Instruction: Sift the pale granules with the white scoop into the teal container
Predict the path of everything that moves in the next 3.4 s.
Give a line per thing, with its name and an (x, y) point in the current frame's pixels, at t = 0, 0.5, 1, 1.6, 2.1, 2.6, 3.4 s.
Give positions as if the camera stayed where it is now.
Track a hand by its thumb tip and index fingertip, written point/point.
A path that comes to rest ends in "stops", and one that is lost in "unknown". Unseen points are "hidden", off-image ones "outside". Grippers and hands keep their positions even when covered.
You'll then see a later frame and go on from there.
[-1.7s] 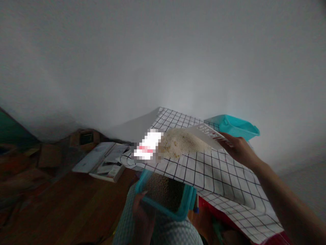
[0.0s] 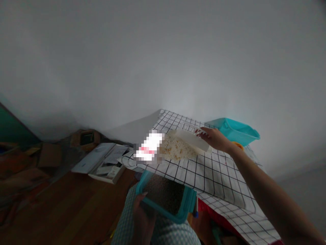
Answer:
white slotted scoop: (194, 139) (193, 137) (190, 135) (193, 141) (193, 147) (190, 144) (180, 135)
right hand: (200, 134)/(196, 133) (198, 132)/(194, 132) (198, 132)/(194, 131) (202, 141)/(197, 139) (207, 151)/(199, 148) (204, 147)/(196, 142) (189, 132)/(184, 133)

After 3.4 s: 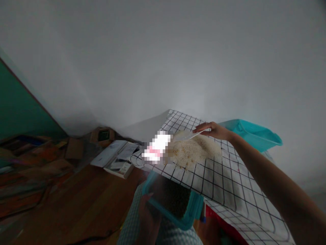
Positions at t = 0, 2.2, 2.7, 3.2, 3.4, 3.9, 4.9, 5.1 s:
white slotted scoop: (188, 137) (182, 149) (178, 149) (177, 146) (176, 147) (178, 150) (217, 149) (218, 159)
right hand: (198, 134)/(192, 135) (188, 147)/(182, 149) (187, 141)/(179, 147) (186, 139)/(178, 145) (183, 141)/(177, 146) (186, 142)/(179, 150) (237, 151)/(225, 140) (239, 160)/(224, 150)

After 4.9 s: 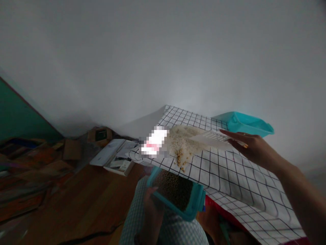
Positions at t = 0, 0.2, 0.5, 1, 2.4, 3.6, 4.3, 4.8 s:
white slotted scoop: (212, 140) (213, 149) (200, 151) (196, 151) (199, 163) (202, 139) (196, 147) (196, 149)
right hand: (230, 140)/(219, 130) (231, 148)/(218, 140) (212, 151)/(202, 145) (211, 154)/(199, 148) (208, 154)/(199, 151) (209, 132)/(203, 130) (203, 141)/(196, 139) (203, 142)/(196, 140)

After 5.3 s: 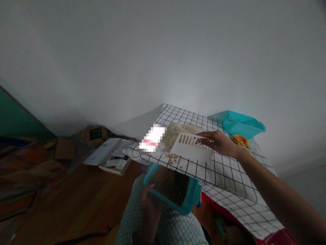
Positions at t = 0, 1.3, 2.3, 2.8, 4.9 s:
white slotted scoop: (193, 148) (191, 148) (188, 154) (192, 150) (183, 152)
right hand: (199, 140)/(193, 139) (197, 141)/(191, 139) (193, 145)/(187, 144) (198, 142)/(191, 140) (187, 143)/(182, 143)

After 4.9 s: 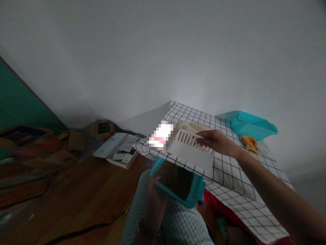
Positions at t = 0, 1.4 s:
teal container with grains: (177, 182) (168, 179)
left hand: (159, 175)/(158, 173) (150, 171)/(152, 170)
right hand: (197, 140)/(191, 141) (190, 139)/(183, 138)

